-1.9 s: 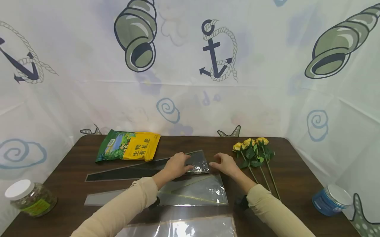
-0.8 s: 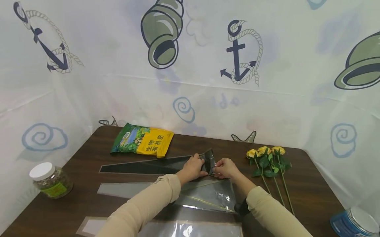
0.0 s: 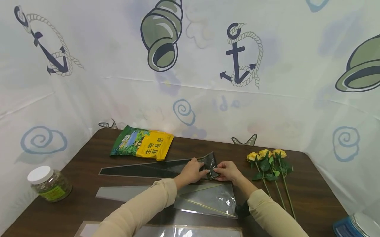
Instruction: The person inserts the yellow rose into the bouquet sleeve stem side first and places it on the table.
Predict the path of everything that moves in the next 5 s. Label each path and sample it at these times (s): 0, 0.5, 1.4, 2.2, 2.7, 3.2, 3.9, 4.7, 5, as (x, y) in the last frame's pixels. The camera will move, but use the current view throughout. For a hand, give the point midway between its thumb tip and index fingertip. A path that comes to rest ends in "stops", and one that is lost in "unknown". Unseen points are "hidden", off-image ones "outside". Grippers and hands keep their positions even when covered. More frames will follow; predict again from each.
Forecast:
yellow rose: (261, 174) (261, 174) (261, 174) (261, 174) (261, 174) (263, 177) (255, 176) (261, 143) (255, 146)
left hand: (202, 167) (204, 165) (205, 162) (204, 161) (205, 161) (204, 161) (205, 162) stops
right hand: (210, 170) (208, 170) (209, 168) (211, 166) (263, 180) (260, 186) (250, 181) (250, 145) (242, 148)

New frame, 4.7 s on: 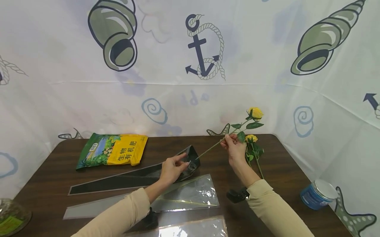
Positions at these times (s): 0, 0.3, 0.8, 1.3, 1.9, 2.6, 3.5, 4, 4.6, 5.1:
black bouquet sleeve: (138, 178) (138, 178) (139, 179) (141, 180) (141, 181) (143, 179) (143, 181) (144, 181) (144, 181) (149, 175)
yellow rose: (232, 133) (226, 137) (215, 143) (213, 144) (214, 144) (208, 149) (205, 151) (204, 153) (203, 156) (205, 152)
left hand: (183, 158) (184, 158) (186, 156) (189, 154) (189, 156) (190, 153) (191, 155) stops
right hand: (223, 136) (215, 140) (204, 147) (199, 149) (207, 140) (199, 149) (206, 141) (210, 143) (206, 146) (211, 141)

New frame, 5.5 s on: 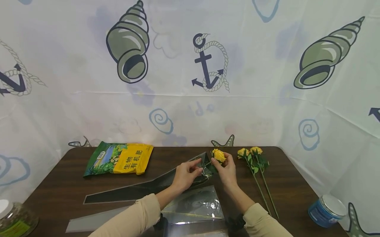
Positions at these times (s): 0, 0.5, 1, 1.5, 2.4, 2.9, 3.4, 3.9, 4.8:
black bouquet sleeve: (150, 188) (150, 188) (149, 189) (150, 187) (149, 188) (150, 187) (149, 183) (148, 181) (145, 180)
yellow rose: (208, 167) (206, 165) (203, 166) (201, 167) (196, 166) (192, 168) (187, 173) (184, 171) (183, 172)
left hand: (197, 163) (197, 162) (196, 161) (197, 160) (184, 170) (184, 169) (182, 171) (179, 169) (177, 172)
right hand: (212, 155) (211, 155) (206, 158) (205, 159) (204, 161) (200, 164) (194, 167) (200, 164) (203, 170)

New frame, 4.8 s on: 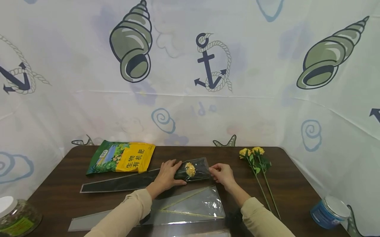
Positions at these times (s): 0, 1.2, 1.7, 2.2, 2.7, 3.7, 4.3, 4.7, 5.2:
grey translucent bouquet sleeve: (161, 209) (150, 199) (148, 201) (151, 198) (152, 200) (154, 201) (155, 200) (154, 201) (152, 200)
left hand: (179, 171) (195, 198) (195, 198) (195, 195) (203, 189) (203, 187) (201, 185) stops
right hand: (205, 169) (212, 205) (211, 200) (209, 197) (207, 196) (208, 191) (211, 187) (252, 176) (246, 177)

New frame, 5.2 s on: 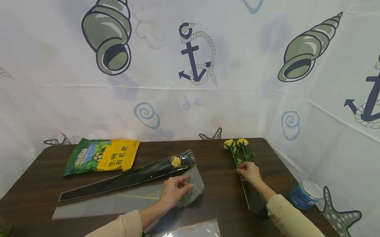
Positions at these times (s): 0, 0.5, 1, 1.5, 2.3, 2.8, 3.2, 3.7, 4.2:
yellow rose: (236, 164) (233, 148) (228, 149) (221, 156) (220, 161) (216, 160) (211, 164) (211, 168) (211, 168)
left hand: (187, 180) (188, 178) (189, 178) (191, 173) (194, 174) stops
right hand: (232, 169) (227, 149) (221, 151) (209, 160) (212, 159) (212, 158) (203, 165) (211, 162) (217, 157)

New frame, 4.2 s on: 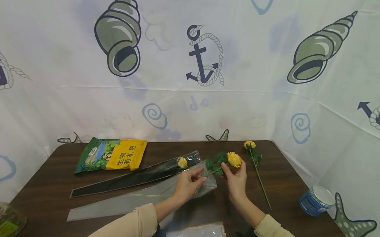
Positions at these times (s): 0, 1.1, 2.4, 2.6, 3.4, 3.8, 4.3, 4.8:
yellow rose: (217, 169) (213, 171) (205, 173) (205, 173) (202, 176) (201, 177) (200, 178) (198, 181)
left hand: (200, 173) (201, 171) (200, 169) (200, 169) (200, 169) (196, 170) (190, 181) (190, 181)
right hand: (224, 159) (217, 164) (211, 167) (211, 168) (208, 171) (207, 173) (208, 172) (203, 176)

